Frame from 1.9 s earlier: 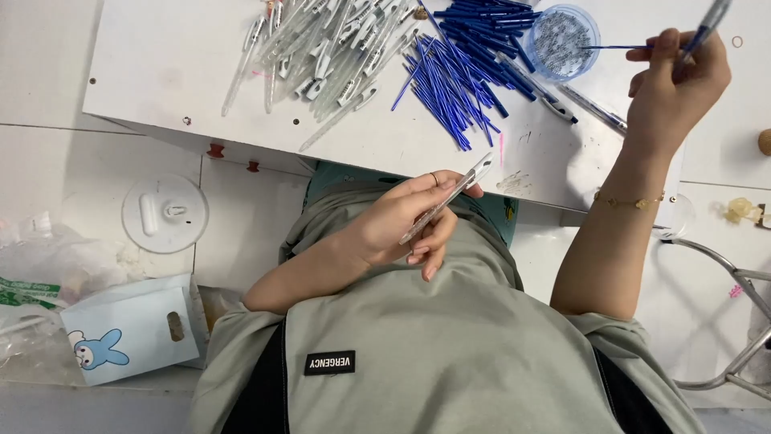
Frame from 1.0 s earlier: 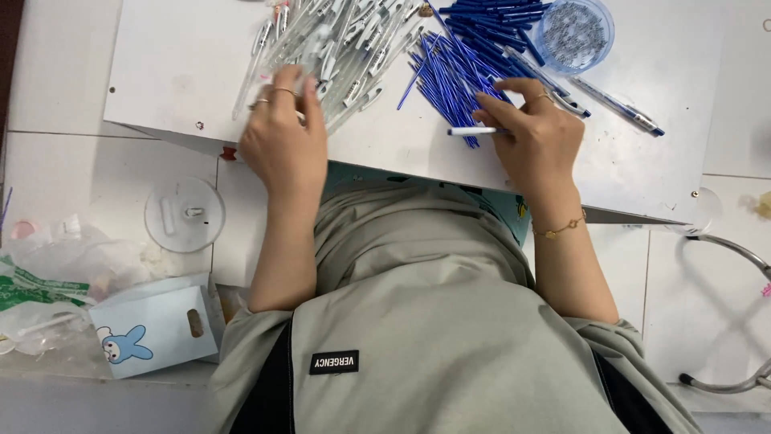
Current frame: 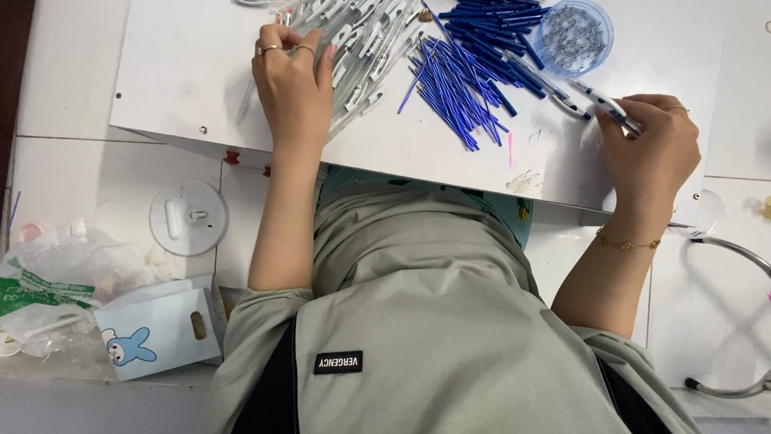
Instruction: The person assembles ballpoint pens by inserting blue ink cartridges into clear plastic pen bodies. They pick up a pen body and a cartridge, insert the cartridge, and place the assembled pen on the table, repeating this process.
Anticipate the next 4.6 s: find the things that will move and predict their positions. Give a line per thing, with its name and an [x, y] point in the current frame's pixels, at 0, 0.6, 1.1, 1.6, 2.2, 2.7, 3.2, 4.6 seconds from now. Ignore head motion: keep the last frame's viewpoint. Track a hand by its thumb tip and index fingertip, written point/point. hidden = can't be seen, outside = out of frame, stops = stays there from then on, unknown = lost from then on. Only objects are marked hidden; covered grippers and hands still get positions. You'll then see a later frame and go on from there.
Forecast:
blue and white ballpoint pen: [617, 116] [641, 146] [481, 261] [594, 223] [527, 251] [513, 276] [534, 281] [622, 96]
clear pen with white clip: [602, 102] [622, 140] [466, 209] [455, 196] [448, 194] [449, 199] [458, 211] [457, 200]
dark blue pen plunger: hidden hidden [504, 155] [478, 143] [470, 141] [474, 155] [496, 176] [576, 102]
left hand: [327, 45]/[316, 31] [349, 92]/[332, 69] [458, 211]/[485, 226] [447, 203]/[464, 223] [442, 202]/[459, 218] [437, 221]/[452, 225] [443, 232]/[457, 215] [445, 205]/[452, 220]
right hand: [601, 112]/[608, 106] [624, 150]/[629, 146] [463, 209]/[451, 230] [631, 225]/[529, 207] [487, 221]/[494, 217] [474, 239]/[483, 237] [504, 250]/[508, 251] [601, 100]/[592, 109]

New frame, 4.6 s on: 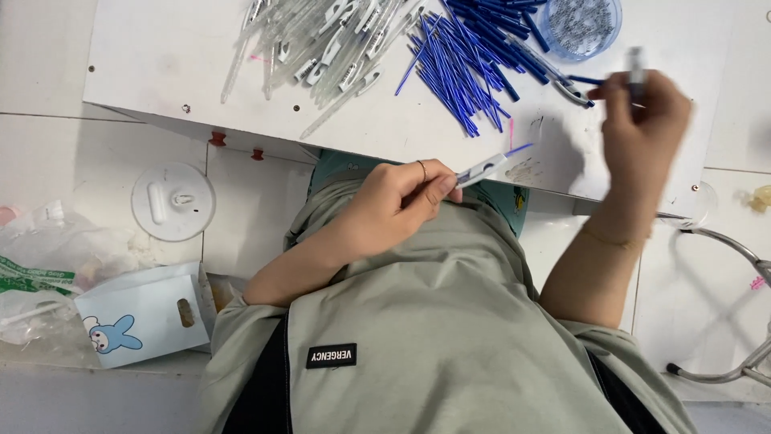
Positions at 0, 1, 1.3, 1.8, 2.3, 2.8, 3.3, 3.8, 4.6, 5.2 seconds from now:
blue and white ballpoint pen: [635, 75] [508, 108] [518, 116] [624, 105] [698, 23] [700, 26] [504, 81] [576, 75] [591, 143] [594, 201]
clear pen with white clip: [464, 180] [442, 192] [443, 197] [445, 200] [438, 188] [436, 188] [374, 107] hidden hidden hidden
clear pen with white clip: [554, 76] [554, 76] [554, 76] [554, 76] [554, 76] [554, 76] [554, 76] [552, 65] [573, 140] [439, 185]
thin blue ink cartridge: [500, 158] [452, 177] [474, 161] [575, 114] [649, 32] [656, 28] hidden hidden hidden hidden
left hand: [451, 185]/[457, 201] [448, 165]/[460, 186] [447, 176]/[465, 191] [456, 177]/[469, 201] [451, 163]/[459, 186] [448, 161]/[458, 185] [396, 115]/[398, 107] outside [401, 133]/[394, 90] [443, 173]/[452, 200]
right hand: [613, 78]/[603, 88] [482, 115]/[465, 139] [486, 133]/[474, 147] [574, 118]/[573, 116] [653, 20]/[665, 41] [664, 24]/[678, 45] [490, 58]/[492, 60] [569, 63]/[572, 60] [556, 133]/[560, 133] [666, 192]/[508, 178]

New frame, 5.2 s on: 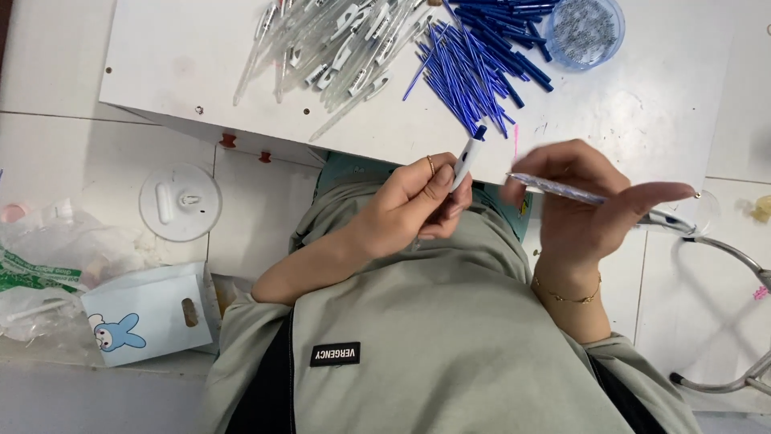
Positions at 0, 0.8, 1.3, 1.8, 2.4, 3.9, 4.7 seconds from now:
blue and white ballpoint pen: [602, 201] [524, 246] [582, 220] [564, 222] [582, 233] [486, 102] [648, 7]
clear pen with white clip: [458, 178] [456, 174] [479, 206] [474, 206] [459, 217] [424, 170] [429, 179]
dark blue pen plunger: [479, 133] [470, 135] [525, 189] [512, 191] [531, 197] hidden hidden
thin blue ink cartridge: hidden hidden hidden hidden hidden [458, 128] [614, 20]
left hand: [452, 174]/[460, 200] [440, 179]/[456, 208] [477, 205]/[481, 221] [472, 200]/[467, 224] [472, 207]/[459, 237] [444, 138]/[455, 156] [454, 149]/[464, 169]
right hand: [674, 192]/[516, 180] [477, 213]/[490, 214] [559, 159]/[536, 190] [528, 179]/[517, 194] [547, 174]/[527, 189] [462, 105]/[445, 139] [623, 0]/[618, 6]

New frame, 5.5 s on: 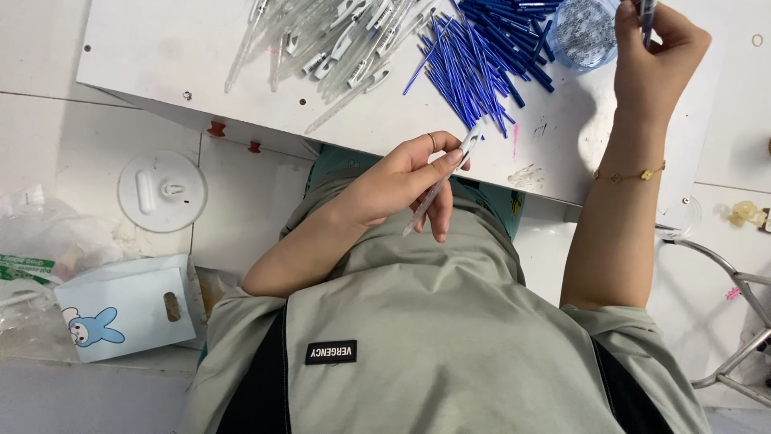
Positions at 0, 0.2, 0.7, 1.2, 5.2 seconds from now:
blue and white ballpoint pen: [647, 18] [585, 50] [478, 62] [455, 79] hidden
left hand: [459, 155]/[462, 170] [451, 150]/[456, 160] outside outside [409, 91]/[381, 30]
right hand: [626, 2]/[642, 48] [566, 33]/[548, 32] [508, 18]/[473, 19] [464, 62]/[448, 55] unknown

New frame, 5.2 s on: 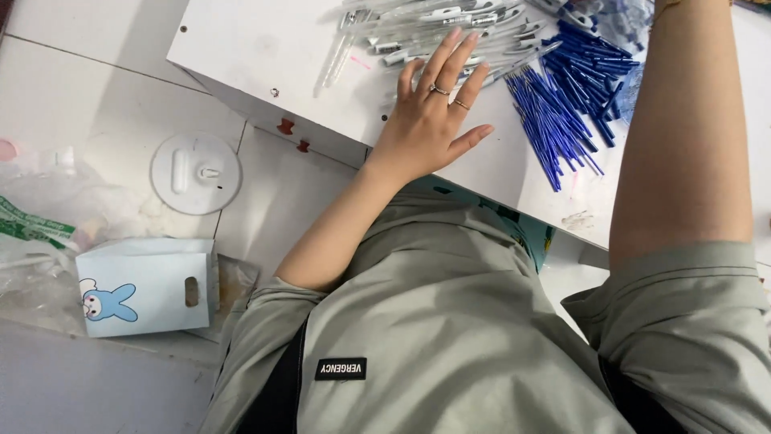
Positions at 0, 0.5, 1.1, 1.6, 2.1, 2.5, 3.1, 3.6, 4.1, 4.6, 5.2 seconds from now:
blue and white ballpoint pen: hidden hidden hidden hidden [764, 201] [728, 223] [686, 294] [748, 297] [645, 314] [637, 326] [668, 305]
bunch of blue and white pens: hidden hidden [757, 160] [724, 173] [715, 181] stops
clear pen with white clip: hidden hidden hidden hidden hidden hidden [649, 246] [574, 243] [573, 244] [570, 248] [589, 269]
dark blue pen plunger: hidden hidden hidden hidden hidden hidden hidden [604, 216] [598, 210] [591, 214] [612, 242]
left hand: [496, 124]/[488, 65] [494, 119]/[479, 65] [496, 117]/[485, 62] [495, 113]/[482, 65] [496, 116]/[483, 66] [501, 118]/[487, 68] [569, 212]/[578, 175] [567, 246]/[581, 259] [564, 248]/[568, 272] [563, 258]/[568, 267] [573, 271]/[577, 259]

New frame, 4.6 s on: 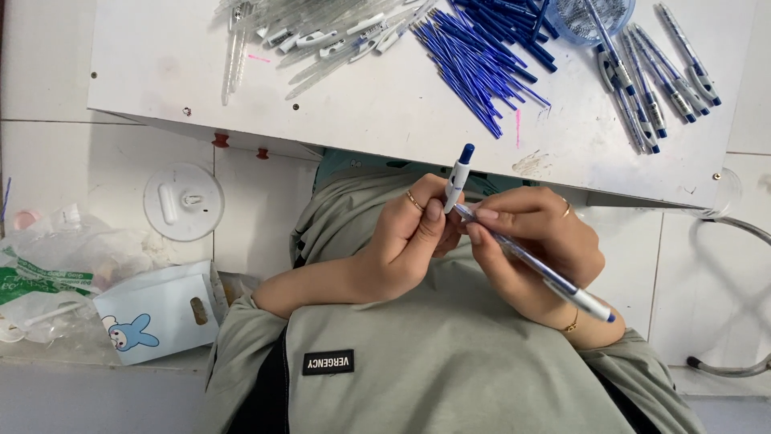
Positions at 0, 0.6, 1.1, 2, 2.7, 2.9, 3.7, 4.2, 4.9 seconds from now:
blue and white ballpoint pen: [536, 265] [578, 235] [590, 204] [661, 79] [527, 85] [524, 88] [635, 28] outside [646, 3]
clear pen with white clip: [453, 195] [494, 213] [486, 209] [469, 179] [452, 195] [453, 198] [463, 210] [456, 201] [456, 197]
dark blue pen plunger: [466, 153] [514, 177] [547, 194] [590, 51] hidden hidden hidden hidden hidden
thin blue ink cartridge: hidden hidden hidden hidden [458, 181] [460, 182] outside [635, 2] outside
left hand: [442, 208]/[461, 216] [478, 219]/[486, 205] [474, 215]/[484, 205] [459, 181]/[476, 200] [454, 173]/[472, 181] [455, 174]/[474, 186] [473, 191]/[483, 207] [465, 180]/[476, 196] [463, 177]/[476, 193]
right hand: [476, 224]/[490, 220] [544, 169]/[578, 228] [610, 223]/[560, 189] [614, 61]/[635, 60] [485, 111]/[466, 128] [478, 123]/[464, 129] outside/[705, 11] outside [634, 2]/[641, 15]

